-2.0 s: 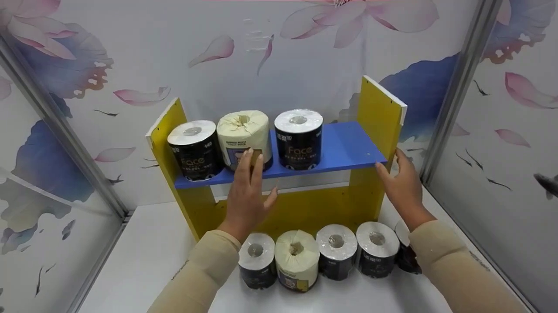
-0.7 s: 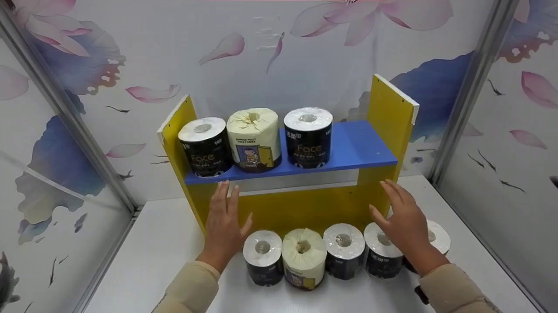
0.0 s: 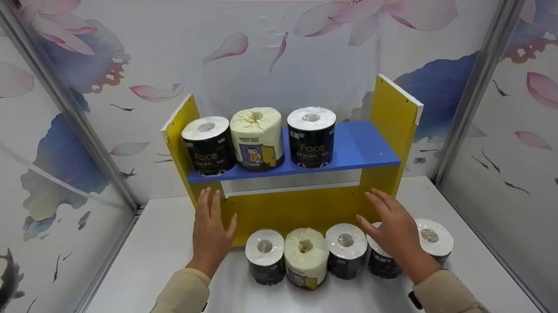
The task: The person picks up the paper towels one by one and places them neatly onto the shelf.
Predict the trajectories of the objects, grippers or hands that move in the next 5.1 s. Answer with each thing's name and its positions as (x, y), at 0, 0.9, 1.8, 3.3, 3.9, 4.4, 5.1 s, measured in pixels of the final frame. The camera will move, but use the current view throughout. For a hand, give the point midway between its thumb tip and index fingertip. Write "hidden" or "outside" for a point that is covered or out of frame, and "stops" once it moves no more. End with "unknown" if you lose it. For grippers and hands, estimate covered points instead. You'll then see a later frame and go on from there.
left hand: (232, 204) (201, 194) (192, 179) (193, 172) (196, 176) stops
right hand: (366, 206) (346, 222) (324, 234) (289, 235) (280, 234) (274, 235) (262, 246)

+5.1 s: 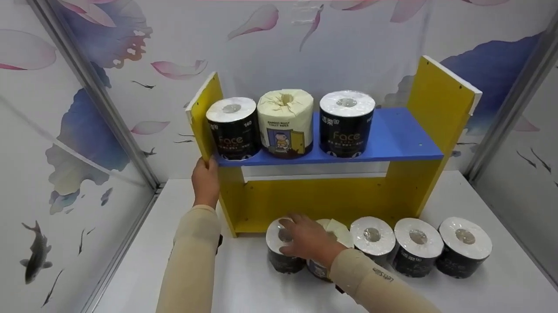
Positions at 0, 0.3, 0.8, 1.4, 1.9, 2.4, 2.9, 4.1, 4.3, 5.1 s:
black-wrapped paper roll: (286, 246) (286, 246) (286, 246) (286, 245) (286, 246) (285, 246) (279, 244) (277, 235) (277, 235) (283, 233)
right hand: (283, 235) (283, 239) (280, 239) (279, 240) (279, 239) (278, 241) (274, 238) (274, 229) (274, 230) (280, 231)

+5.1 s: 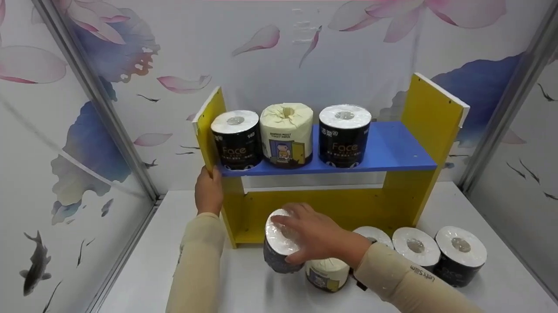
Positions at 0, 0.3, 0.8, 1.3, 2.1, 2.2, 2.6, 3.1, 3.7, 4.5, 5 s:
black-wrapped paper roll: (285, 241) (289, 241) (296, 239) (311, 230) (339, 211) (344, 206) (365, 186) (390, 169) (402, 147) (403, 135) (397, 132)
right hand: (282, 240) (286, 240) (294, 238) (308, 230) (340, 210) (345, 205) (366, 183) (390, 166) (400, 142) (399, 129) (391, 128)

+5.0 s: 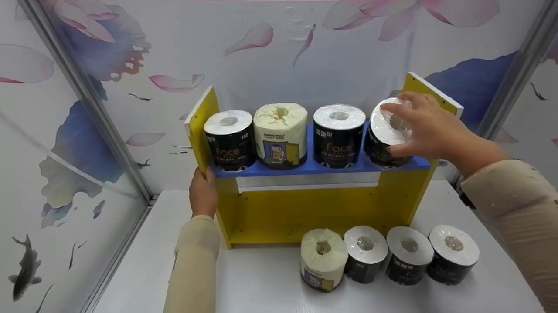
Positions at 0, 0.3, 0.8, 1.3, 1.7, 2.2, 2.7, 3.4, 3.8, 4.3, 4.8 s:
right hand: (386, 129) (386, 126) (382, 122) (383, 119) (382, 118) (381, 119) (382, 119) (382, 120) (384, 121) (380, 118) (389, 115)

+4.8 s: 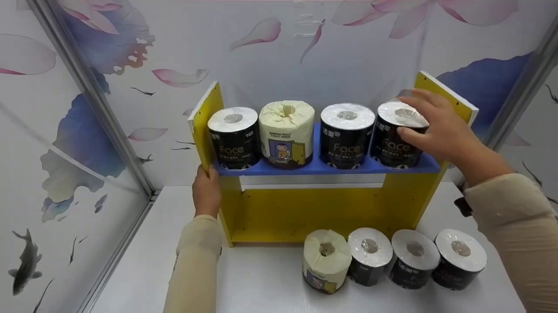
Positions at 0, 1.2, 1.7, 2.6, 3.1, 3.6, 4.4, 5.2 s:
right hand: (400, 116) (407, 170) (393, 189) (369, 218) (356, 233) (342, 249) (327, 261) (320, 257)

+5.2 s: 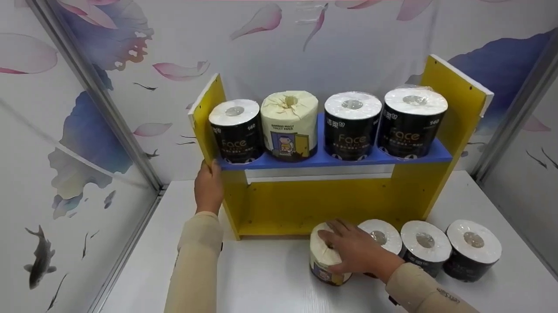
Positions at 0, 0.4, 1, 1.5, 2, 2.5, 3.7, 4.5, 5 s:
cream-wrapped paper roll: (332, 254) (332, 254) (331, 254) (329, 253) (327, 254) (324, 255) (309, 256) (288, 253) (278, 243)
right hand: (326, 250) (325, 248) (323, 247) (321, 246) (320, 247) (318, 248) (304, 248) (284, 245) (275, 236)

